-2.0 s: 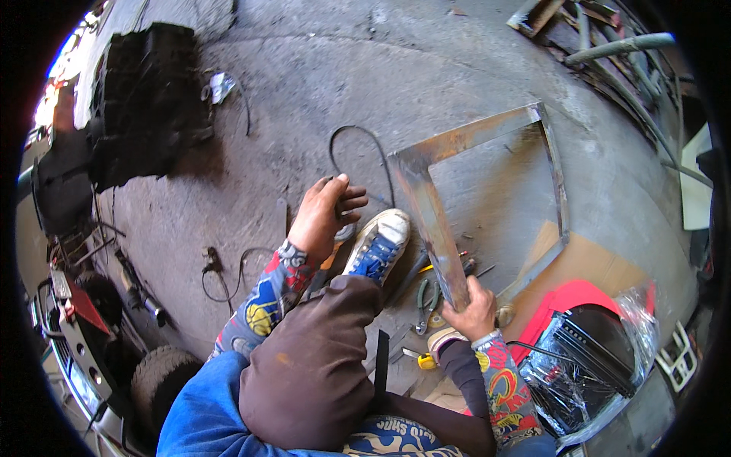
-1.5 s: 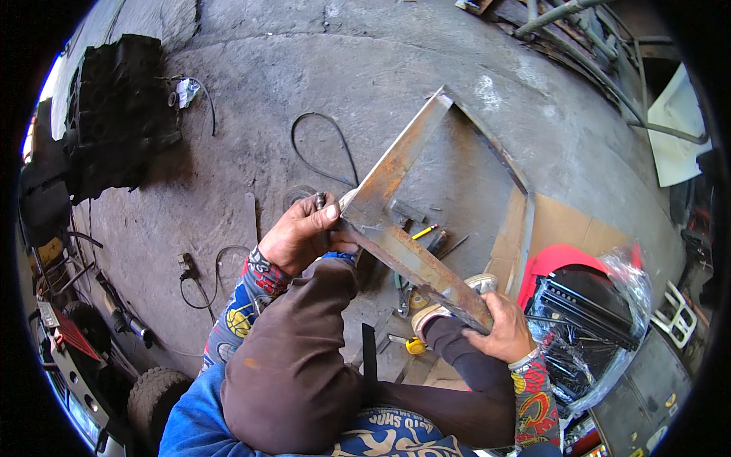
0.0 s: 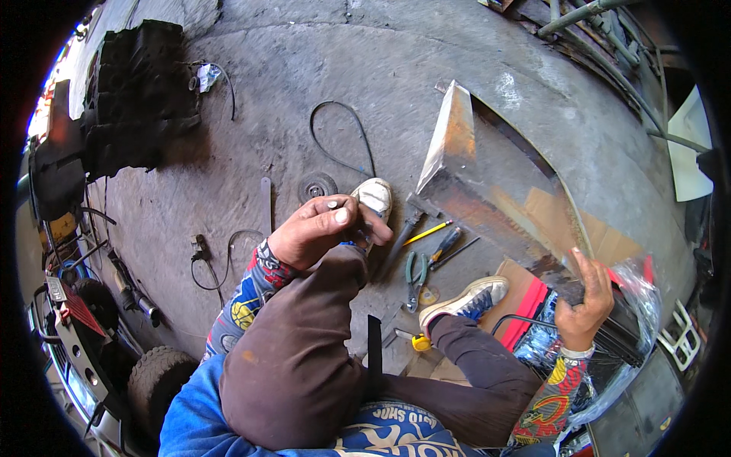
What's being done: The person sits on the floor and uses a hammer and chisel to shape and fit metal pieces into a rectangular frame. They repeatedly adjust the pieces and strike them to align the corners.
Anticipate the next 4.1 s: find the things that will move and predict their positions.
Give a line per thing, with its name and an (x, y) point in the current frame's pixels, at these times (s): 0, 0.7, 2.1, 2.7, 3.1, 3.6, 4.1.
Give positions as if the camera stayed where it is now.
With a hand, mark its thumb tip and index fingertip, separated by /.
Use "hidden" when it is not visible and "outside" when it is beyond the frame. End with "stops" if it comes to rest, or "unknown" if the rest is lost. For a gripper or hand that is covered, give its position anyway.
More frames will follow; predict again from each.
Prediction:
rusty rectangular metal frame: (503, 194) (508, 196) (505, 194) (499, 196) (499, 196) (488, 207) (487, 239)
left hand: (343, 210)/(359, 225) (344, 197)/(368, 225) (344, 197)/(366, 224) (347, 197)/(366, 226) (348, 196)/(368, 224) (336, 182)/(336, 216) (406, 245)/(388, 259)
right hand: (572, 284)/(579, 247) (577, 279)/(586, 243) (573, 282)/(583, 247) (567, 288)/(576, 251) (568, 288)/(576, 249) (570, 286)/(575, 248) (554, 305)/(557, 272)

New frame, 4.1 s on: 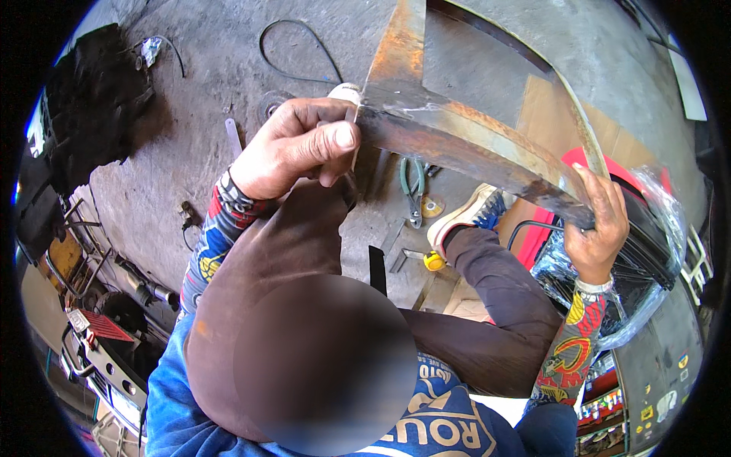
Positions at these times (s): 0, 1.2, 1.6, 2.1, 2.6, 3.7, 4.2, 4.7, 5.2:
rusty rectangular metal frame: (480, 114) (493, 84) (499, 76) (506, 82) (501, 99) (495, 85) (496, 106) (502, 118) (494, 424)
small steel chisel: hidden (192, 440) hidden hidden hidden hidden hidden hidden outside
left hand: (361, 127)/(351, 157) outside/(225, 446) (227, 351)/(367, 265) (419, 8)/(374, 17) (433, 40)/(395, 35) (381, 40)/(378, 32) unknown
right hand: (580, 205)/(579, 161) (544, 176)/(547, 146) (554, 176)/(561, 150) (565, 176)/(569, 148) (552, 179)/(561, 154) (551, 184)/(556, 137) (562, 198)/(566, 181) (565, 222)/(581, 185) unknown

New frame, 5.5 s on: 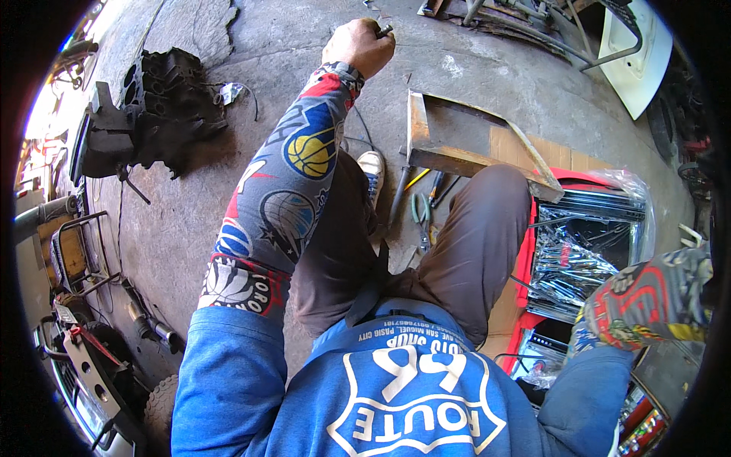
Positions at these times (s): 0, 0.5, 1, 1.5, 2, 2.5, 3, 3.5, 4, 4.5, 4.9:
rusty rectangular metal frame: (480, 143) (480, 143) (480, 143) (480, 143) (479, 145) (490, 159) (494, 142) (492, 115) (490, 113) (491, 140) (485, 136)
small steel chisel: (383, 32) (382, 37) (384, 37) (367, 17) (384, 60) (412, 135) hidden hidden hidden hidden hidden
thin pointed metal scriber: (447, 190) (447, 190) (447, 190) (447, 190) (447, 190) (447, 190) (447, 190) (429, 164) (405, 132) (372, 93) (370, 85)
left hand: (390, 33)/(373, 39) (387, 39)/(377, 42) (389, 41)/(378, 42) (374, 24)/(365, 27) (383, 54)/(384, 57) (406, 134)/(405, 138) (406, 194)/(400, 193) (446, 194)/(443, 195) (450, 184)/(445, 185) (364, 99)/(358, 107) (358, 95)/(350, 96)
right hand: (663, 290)/(671, 184) (592, 205)/(588, 146) (650, 330)/(654, 251) (487, 116)/(488, 108) (431, 155)/(433, 151) (456, 189)/(456, 164) (450, 154)/(451, 124) (452, 137)/(455, 115) (450, 147)/(456, 122) (447, 166)/(452, 146) (454, 186)/(455, 165)

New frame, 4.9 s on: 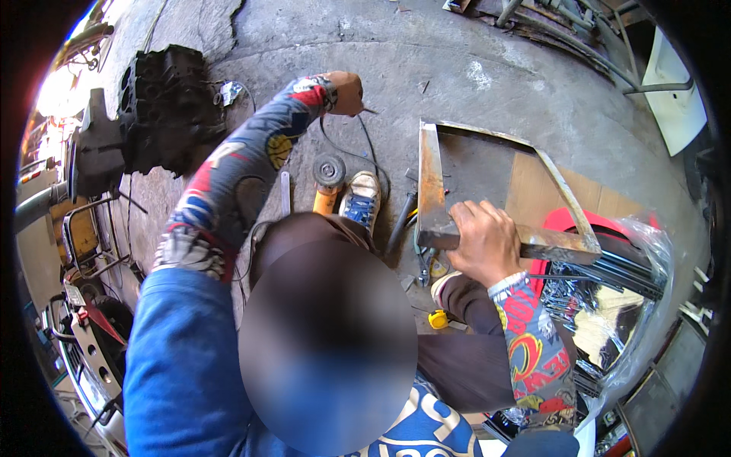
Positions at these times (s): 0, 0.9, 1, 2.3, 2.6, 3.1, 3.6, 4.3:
rusty rectangular metal frame: (500, 192) (488, 171) (487, 172) stops
thin pointed metal scriber: (363, 110) (413, 116) stops
left hand: (357, 112)/(349, 111) (417, 120)/(408, 119) stops

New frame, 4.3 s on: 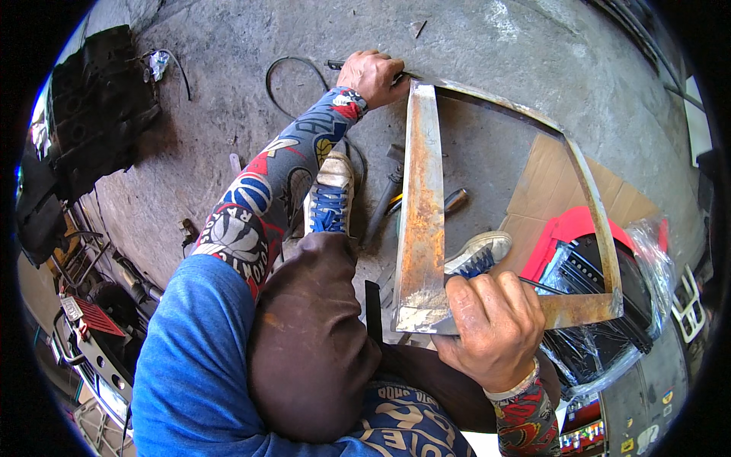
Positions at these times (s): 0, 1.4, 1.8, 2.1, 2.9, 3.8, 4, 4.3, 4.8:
rusty rectangular metal frame: (504, 208) (501, 206) (501, 206) (501, 205) (501, 205) (507, 228) (518, 244) (523, 245) (523, 249)
small steel chisel: (344, 66) (342, 66) (342, 67) (342, 67) (341, 66) (277, 116) (246, 188) (224, 227) (233, 234)
thin pointed metal scriber: (403, 74) (403, 75) (404, 75) (404, 74) (404, 75) (388, 101) (397, 200) (396, 254) (408, 258)
left hand: (406, 79)/(395, 73) (406, 78)/(394, 73) (406, 78)/(395, 72) (406, 78)/(394, 73) (405, 77)/(394, 72) (393, 114)/(363, 112) (389, 215)/(358, 204) (385, 266)/(354, 255) (391, 272)/(364, 258)
right hand: (437, 320)/(459, 287) (436, 316)/(463, 283) (443, 313)/(463, 284) (448, 311)/(463, 287) (437, 310)/(464, 285) (457, 310)/(469, 279) (467, 296)/(479, 267) (467, 294)/(480, 268) (477, 286)/(486, 253)

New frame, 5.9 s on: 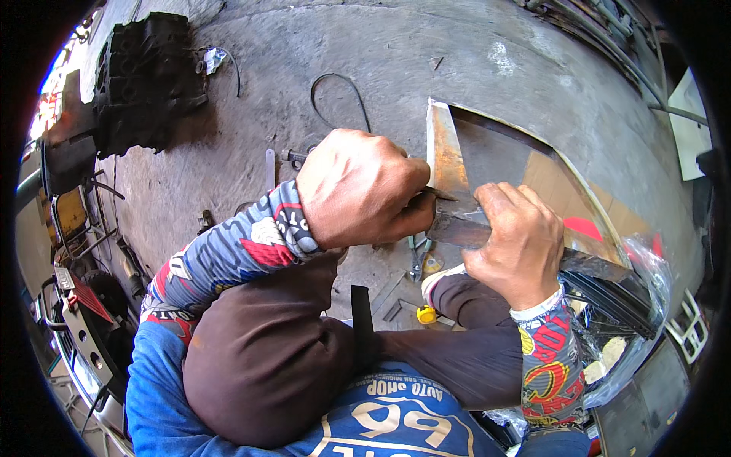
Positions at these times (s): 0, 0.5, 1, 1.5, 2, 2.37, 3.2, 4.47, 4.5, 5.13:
rusty rectangular metal frame: (520, 191) (527, 194) (522, 192) (520, 191) (520, 192) (520, 192) (522, 188) (554, 200) (558, 202) (557, 206)
thin pointed metal scriber: (429, 190) (424, 193) (426, 194) (426, 195) (426, 195) (428, 193) (427, 184) (375, 87) (369, 72) (365, 264)
left hand: (419, 202)/(396, 190) (408, 205)/(393, 190) (411, 206)/(392, 191) (413, 206)/(393, 191) (413, 209)/(396, 192) (415, 205)/(397, 191) (414, 196)/(393, 184) (376, 95)/(386, 111) (362, 81)/(377, 99) (363, 240)/(379, 251)
right hand: (478, 236)/(483, 203) (480, 235)/(483, 209) (475, 240)/(481, 207) (476, 240)/(483, 209) (476, 239)/(481, 208) (475, 238)/(482, 207) (482, 231)/(488, 198) (482, 211)/(491, 188) (483, 209)/(492, 185) (489, 188)/(494, 158)

